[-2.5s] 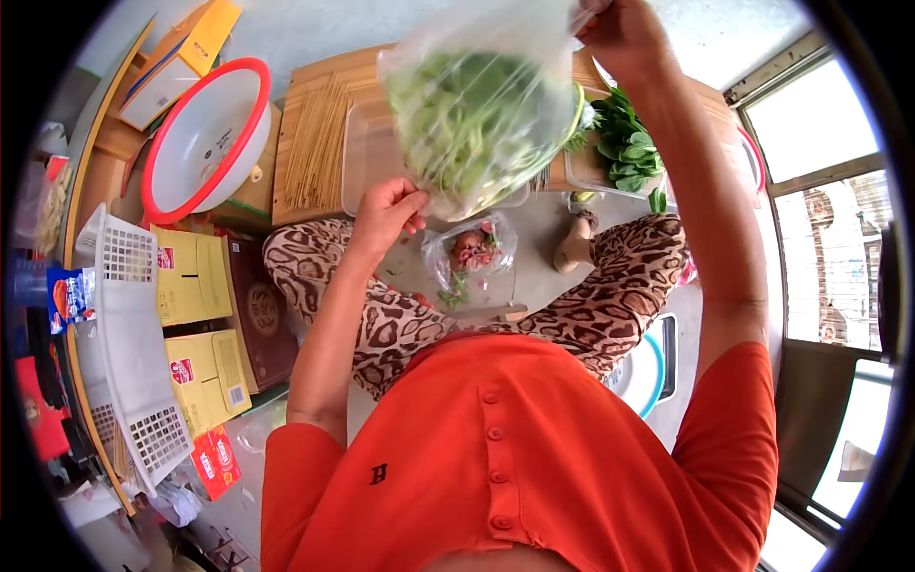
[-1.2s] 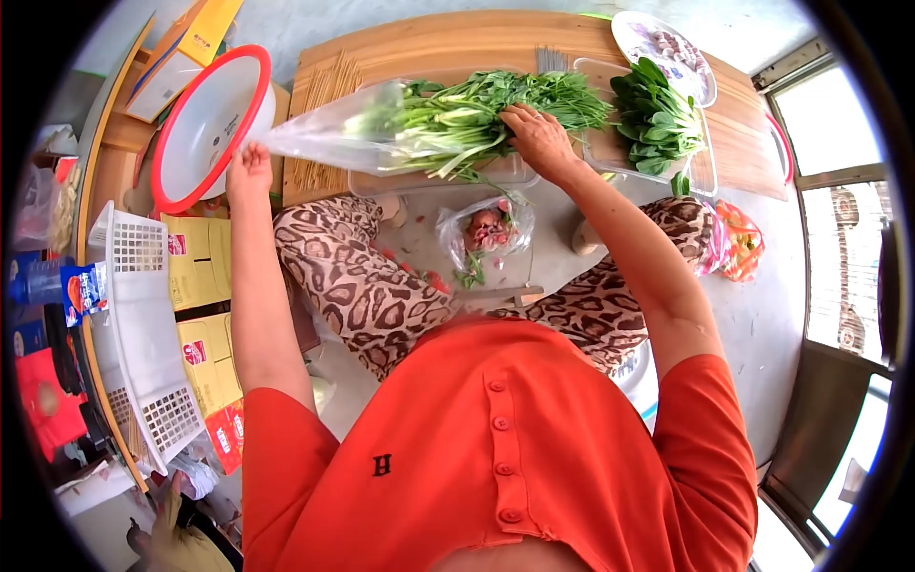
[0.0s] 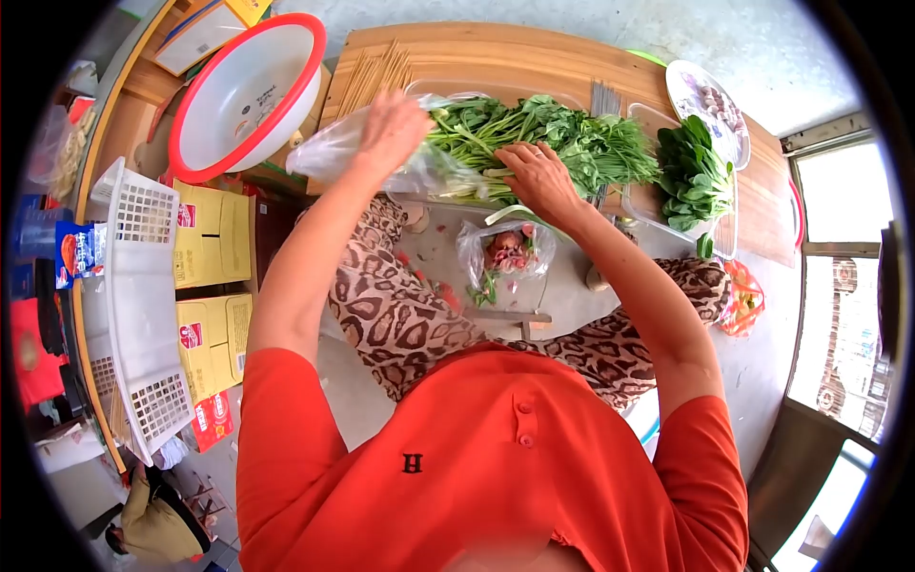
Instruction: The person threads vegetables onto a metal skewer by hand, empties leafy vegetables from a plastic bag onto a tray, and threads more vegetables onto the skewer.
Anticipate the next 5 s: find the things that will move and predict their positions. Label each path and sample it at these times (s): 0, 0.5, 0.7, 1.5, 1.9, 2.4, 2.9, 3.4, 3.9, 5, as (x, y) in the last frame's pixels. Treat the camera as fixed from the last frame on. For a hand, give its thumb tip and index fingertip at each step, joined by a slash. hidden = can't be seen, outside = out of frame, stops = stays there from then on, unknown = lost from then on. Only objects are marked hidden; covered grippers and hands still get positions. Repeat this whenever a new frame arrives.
clear plastic vegetable bag: (365, 154) (368, 167) (369, 167) (391, 138) (413, 76) (462, 160) (461, 172) (491, 155) (488, 150) (575, 62)
pile of long-stemmed leafy greens: (522, 146) (454, 116) (460, 117) (506, 137) (561, 147) (625, 205) stops
left hand: (429, 127)/(414, 126) (371, 128)/(374, 92) (369, 130)/(377, 98) (373, 106)/(368, 63) outside (568, 194)/(595, 177) (548, 218)/(585, 199) (419, 156)/(408, 144) (400, 132)/(400, 135) outside
right hand: (510, 177)/(501, 153) (428, 136)/(397, 114) (426, 155)/(389, 125) (483, 156)/(468, 146) (485, 162)/(466, 137) (582, 184)/(576, 160) (537, 196)/(526, 178) (598, 137)/(590, 132) (604, 127)/(593, 121) (568, 143)/(562, 123)

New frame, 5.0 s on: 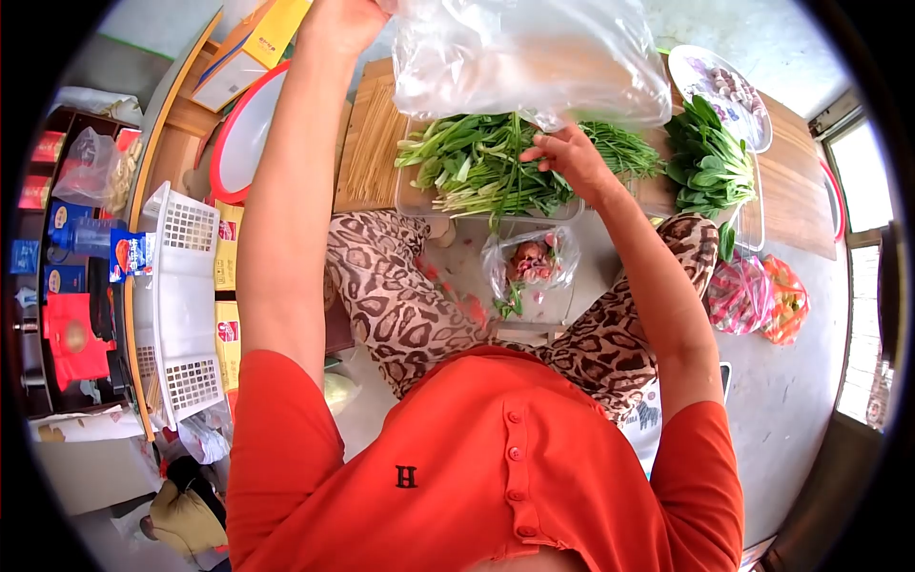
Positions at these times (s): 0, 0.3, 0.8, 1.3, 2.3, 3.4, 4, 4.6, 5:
clear plastic vegetable bag: (522, 57) (482, 68) (457, 181) (468, 192) (504, 265) (275, 268) (327, 376) (353, 375) (353, 375)
thin green stalk: hidden (524, 145) (524, 135) (510, 151) (528, 149) hidden hidden (773, 193) (773, 193)
left hand: outside (296, 12)/outside (357, 103)/(351, 93) (410, 116)/(406, 109) (497, 192)/(495, 183) (213, 280)/(213, 265) (292, 384)/(292, 378) (284, 339)/(276, 337) (406, 245)/(419, 235)
right hand: (538, 138)/(539, 121) (523, 153)/(517, 152) (526, 148)/(521, 150) (523, 176)/(521, 179) (510, 154)/(505, 146) (784, 202)/(776, 194) (731, 112)/(721, 100) (678, 124)/(666, 116) (626, 153)/(618, 149)

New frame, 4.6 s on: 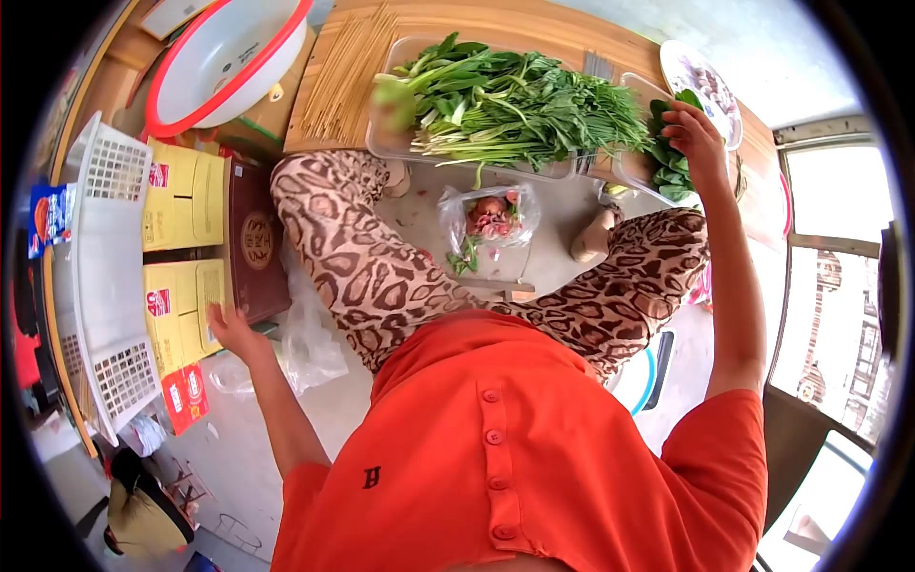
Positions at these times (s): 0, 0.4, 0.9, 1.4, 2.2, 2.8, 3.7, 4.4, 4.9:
pile of long-stemmed leafy greens: (500, 107) (500, 107) (500, 107) (516, 110) (462, 123) (436, 128) (491, 98) stops
clear plastic tray: (475, 112) (475, 112) (475, 112) (472, 111) (435, 103) (433, 105) (490, 108) (483, 106) (483, 106)
metal skewer: hidden hidden hidden hidden hidden (612, 136) (612, 136) (615, 194) (671, 218)
left hand: (227, 304)/(216, 303) (407, 183)/(421, 174) (521, 161)/(523, 170) (516, 164)/(518, 166) (403, 137)/(401, 140) (372, 109)/(378, 102) (462, 19)/(468, 15) (473, 154)/(480, 144) (486, 160)/(490, 147)
right hand: (684, 114)/(672, 104) (634, 126)/(624, 121) (661, 140)/(654, 134) (658, 148)/(648, 144) (664, 153)/(656, 149) (651, 161)/(644, 156) (556, 191)/(551, 197) (569, 201)/(561, 201) (581, 245)/(574, 250)

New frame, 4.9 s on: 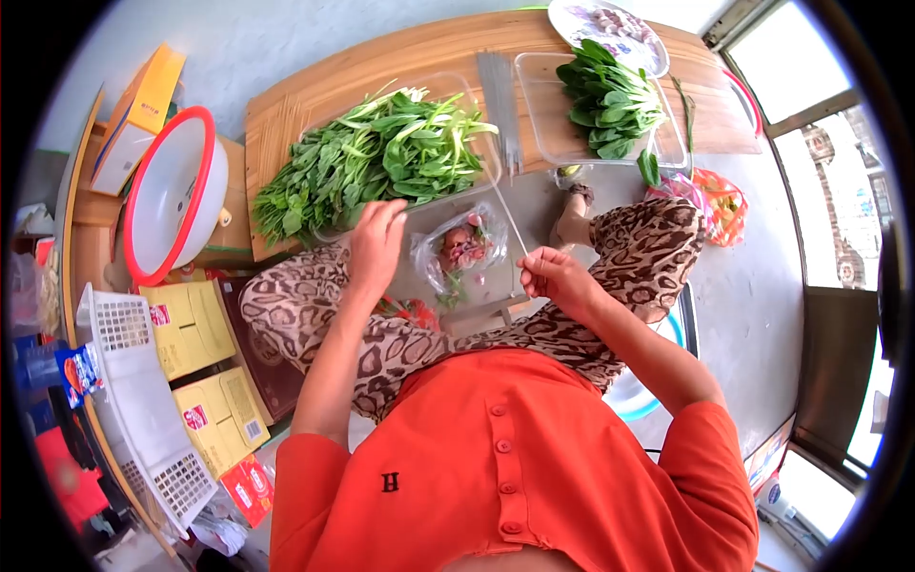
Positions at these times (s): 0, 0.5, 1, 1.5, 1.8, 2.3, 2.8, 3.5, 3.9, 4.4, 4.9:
metal skewer: (516, 232) (361, 188) (499, 185) (572, 165) (574, 168) (554, 191) (562, 199) (586, 206) (554, 219) (559, 223) (561, 226)
small leafy green sprig: hidden hidden hidden hidden hidden hidden hidden (454, 120) (420, 152) (439, 157) (443, 161)
left hand: (401, 216)/(402, 201) (439, 207)/(449, 205) (500, 211)/(501, 218) (470, 142)/(440, 104) (454, 153)/(453, 131) (420, 122)/(420, 88) (433, 160)/(432, 144) (449, 119)/(450, 116) (416, 135)/(412, 131) (436, 139)/(431, 137) (439, 143)/(434, 141)
right hand: (529, 257)/(523, 264) (481, 223)/(472, 206) (502, 163)/(498, 173) (547, 126)/(541, 133) (547, 128)/(541, 136) (534, 137)/(529, 144) (538, 140)/(532, 147) (534, 139)/(527, 144) (486, 146)/(470, 151) (478, 171)/(463, 170) (478, 171)/(465, 174)

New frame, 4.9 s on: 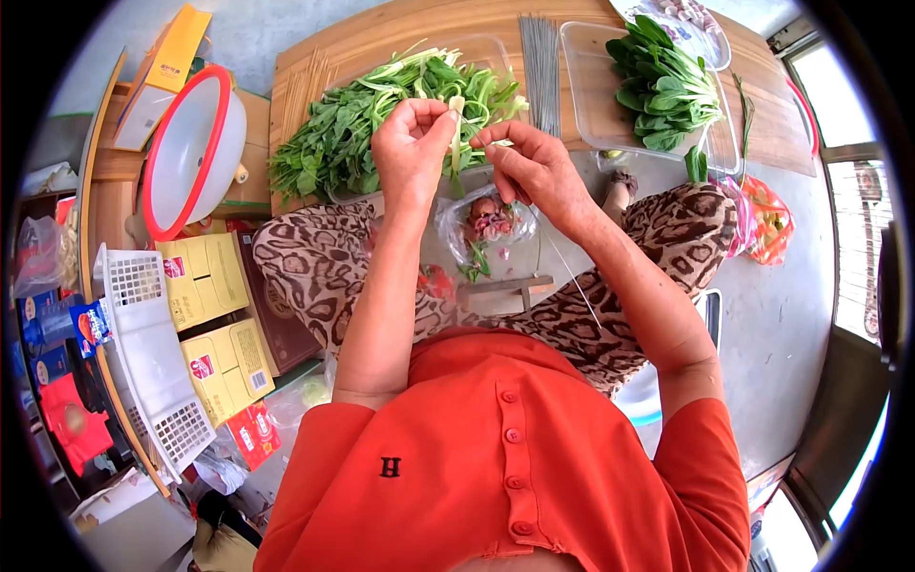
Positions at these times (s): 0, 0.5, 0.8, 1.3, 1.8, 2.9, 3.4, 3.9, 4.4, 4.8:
metal skewer: (555, 246) (555, 250) (557, 246) (612, 224) (615, 234) (600, 239) (598, 242) (595, 236) (569, 243) (568, 240)
small leafy green sprig: (456, 133) (460, 122) (482, 134) (577, 110) (575, 124) (547, 131) (545, 135) (543, 137) (511, 147) (505, 153)
small leafy green sprig: hidden hidden hidden hidden hidden hidden hidden (479, 132) (473, 136) (498, 161)
left hand: (453, 113)/(447, 110) (458, 117)/(452, 115) (471, 126)/(468, 122) (470, 108)/(469, 104) (499, 128)/(499, 116) outside (481, 148)/(486, 146) (467, 140)/(472, 136) (473, 111)/(474, 111) (491, 133)/(498, 125)
right hand: (491, 149)/(478, 150) (493, 152)/(481, 152) (501, 142)/(492, 146) (587, 107)/(577, 114) (590, 119)/(580, 125) (560, 126)/(549, 133) (560, 128)/(549, 135) (555, 131)/(545, 139) (517, 148)/(512, 159) (521, 148)/(515, 157)

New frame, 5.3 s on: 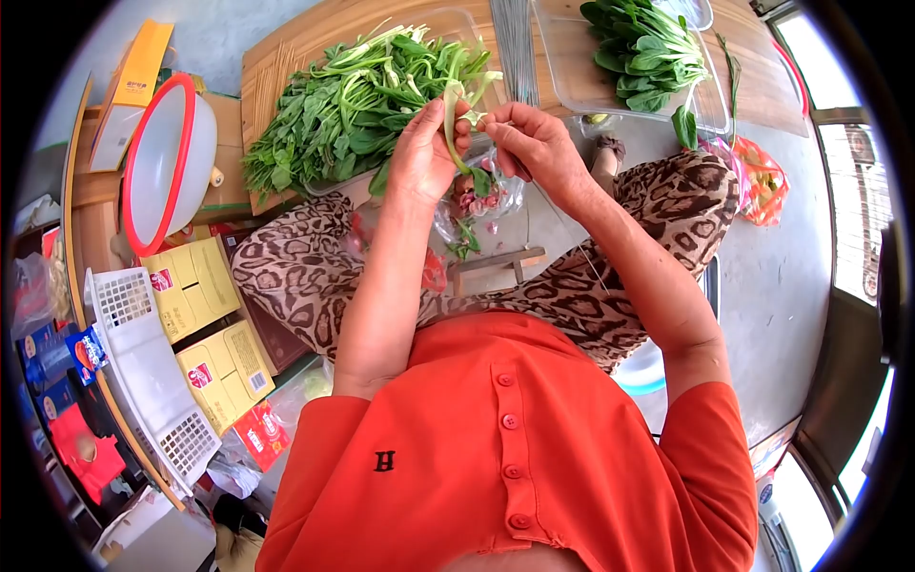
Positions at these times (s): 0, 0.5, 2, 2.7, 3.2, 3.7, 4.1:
metal skewer: (559, 217) (560, 221) (604, 229) (598, 220) hidden hidden hidden
small leafy green sprig: (479, 122) (478, 123) (534, 121) (526, 113) (511, 119) stops
small leafy green sprig: (453, 136) (456, 134) (533, 129) (520, 127) (504, 135) stops
broad-leaved green sprig: hidden hidden (469, 87) (438, 64) (469, 91) stops
left hand: (435, 102)/(453, 96) (439, 103)/(451, 98) (473, 88)/(469, 79) (452, 60)/(449, 55) (479, 88)/(474, 86) (480, 93)/(476, 91) (482, 94)/(478, 92)
right hand: (493, 124)/(484, 131) (490, 128)/(483, 135) (544, 118)/(537, 129) (541, 113)/(532, 125) (525, 121)/(520, 129) stops

